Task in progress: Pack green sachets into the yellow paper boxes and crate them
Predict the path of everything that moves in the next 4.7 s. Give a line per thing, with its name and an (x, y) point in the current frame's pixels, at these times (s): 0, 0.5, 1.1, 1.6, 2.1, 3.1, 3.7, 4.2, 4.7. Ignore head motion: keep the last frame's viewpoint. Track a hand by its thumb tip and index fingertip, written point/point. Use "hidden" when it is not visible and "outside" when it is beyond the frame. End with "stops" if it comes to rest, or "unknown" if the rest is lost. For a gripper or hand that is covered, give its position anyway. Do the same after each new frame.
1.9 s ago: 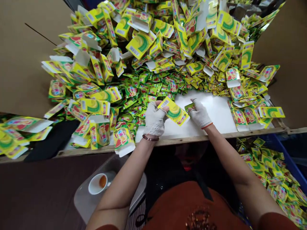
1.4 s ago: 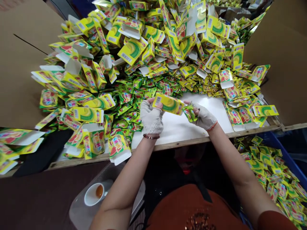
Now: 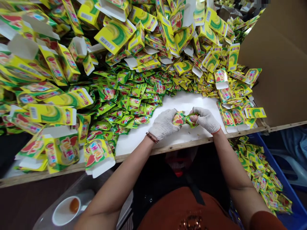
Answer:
yellow paper box: (178, 119) (180, 118) (182, 118) (182, 121) (181, 126) (180, 135) outside hidden hidden
bunch of green sachets: (191, 119) (188, 114) hidden hidden hidden hidden hidden hidden hidden
green sachet: hidden hidden hidden hidden hidden hidden hidden (174, 100) (180, 108)
left hand: (180, 124)/(177, 118) (178, 122)/(176, 113) (179, 122)/(178, 112) (185, 124)/(182, 114) (183, 125)/(175, 114) (177, 127)/(178, 128) (166, 104)/(162, 94) (178, 115)/(177, 113) (179, 110)/(179, 106)
right hand: (191, 118)/(191, 117) (186, 114)/(186, 108) (189, 118)/(190, 121) (183, 123)/(183, 126) (184, 120)/(185, 115) (182, 126)/(181, 127) (223, 101)/(208, 102) (200, 98)/(200, 92) (195, 106)/(198, 101)

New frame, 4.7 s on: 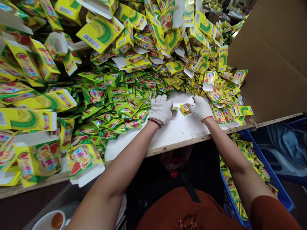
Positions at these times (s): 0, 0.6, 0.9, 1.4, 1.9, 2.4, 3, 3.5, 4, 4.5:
yellow paper box: (85, 162) (85, 162) (85, 162) (85, 162) (90, 168) (167, 116) (172, 117) (172, 117) (174, 128) (170, 132)
bunch of yellow-green sachets: (186, 109) (186, 106) (180, 109) (176, 115) (175, 117) (182, 109) (181, 115) hidden hidden hidden
green sachet: (174, 109) (177, 110) (174, 112) (168, 117) (160, 122) stops
left hand: (172, 110)/(172, 106) (177, 109)/(176, 108) (177, 106)/(174, 106) (168, 121)/(170, 118) (76, 171)/(97, 155) (166, 120)/(164, 110) (169, 122)/(168, 110) (173, 121)/(170, 111) (172, 128)/(168, 117) (168, 125)/(166, 117)
right hand: (188, 106)/(191, 102) (185, 106)/(186, 104) (179, 109)/(184, 110) (175, 114)/(177, 112) (172, 115)/(176, 113) (181, 106)/(184, 108) (180, 113)/(181, 111) (176, 118)/(174, 118) (180, 120)/(180, 117) (174, 123)/(173, 118)

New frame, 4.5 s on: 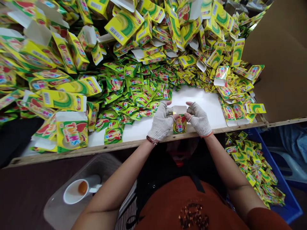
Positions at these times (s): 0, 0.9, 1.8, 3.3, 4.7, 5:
yellow paper box: (72, 133) (72, 133) (72, 133) (72, 133) (167, 117) (173, 115)
left hand: (179, 115)/(176, 108) (176, 123)/(180, 119) (176, 108)/(175, 104) (185, 103)/(182, 106) (164, 117)/(164, 113) (173, 123)/(170, 109)
right hand: (184, 113)/(183, 109) (185, 121)/(181, 119) (199, 87)/(198, 82) (189, 104)/(189, 107) stops

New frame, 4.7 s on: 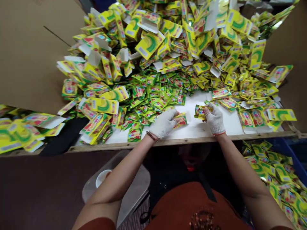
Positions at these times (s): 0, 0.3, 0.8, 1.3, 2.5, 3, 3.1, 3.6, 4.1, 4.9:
yellow paper box: (180, 120) (186, 119) (189, 116) (191, 121) (194, 126) (191, 127) (191, 127) (190, 129) (192, 130) hidden
left hand: (178, 121)/(178, 116) (186, 126)/(184, 112) (190, 121)/(189, 113) (191, 123)/(193, 115) (193, 122)/(190, 113) (188, 120)/(184, 112) (188, 120)/(186, 116) (187, 120)/(187, 122) (185, 122)/(187, 123) (177, 97)/(177, 95)
right hand: (203, 107)/(203, 109) (202, 108)/(202, 110) (205, 108)/(204, 110) (198, 115)/(195, 114) (200, 117)/(200, 114) (193, 118)/(193, 112) (193, 118)/(193, 116) (193, 119)/(192, 121) (197, 123)/(195, 124) (205, 100)/(204, 100)

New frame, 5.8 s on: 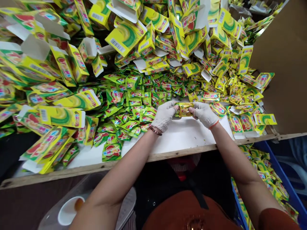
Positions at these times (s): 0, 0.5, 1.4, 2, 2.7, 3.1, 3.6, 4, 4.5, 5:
yellow paper box: (62, 117) (62, 117) (138, 121) (173, 123) (179, 122) (180, 121) (182, 123) (183, 136) (179, 141) (180, 144)
bunch of yellow-green sachets: (184, 110) (189, 113) (185, 117) (191, 111) (187, 115) hidden hidden hidden hidden hidden
left hand: (181, 106)/(179, 107) (186, 112)/(186, 111) unknown
right hand: (190, 106)/(192, 110) (185, 114)/(184, 109) (183, 116)/(183, 112) (192, 105)/(192, 109) (187, 113)/(187, 116) (186, 117)/(188, 120) (184, 123)/(183, 125) (187, 130)/(185, 125) (182, 128)/(180, 128) (183, 135)/(180, 137)

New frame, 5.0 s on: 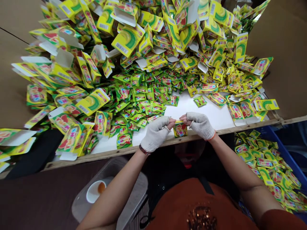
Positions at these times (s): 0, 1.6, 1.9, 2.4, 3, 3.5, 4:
left hand: (175, 124)/(176, 123) (177, 99)/(175, 101) (174, 97)/(173, 98) (175, 101)/(173, 99) (180, 102)/(173, 102) (133, 101)/(129, 93) (121, 104)/(107, 88)
right hand: (182, 121)/(180, 124) (181, 102)/(184, 104) (182, 97)/(186, 101) (181, 102)/(186, 104) (183, 99)/(187, 101) (180, 101)/(182, 103) (179, 105)/(180, 105)

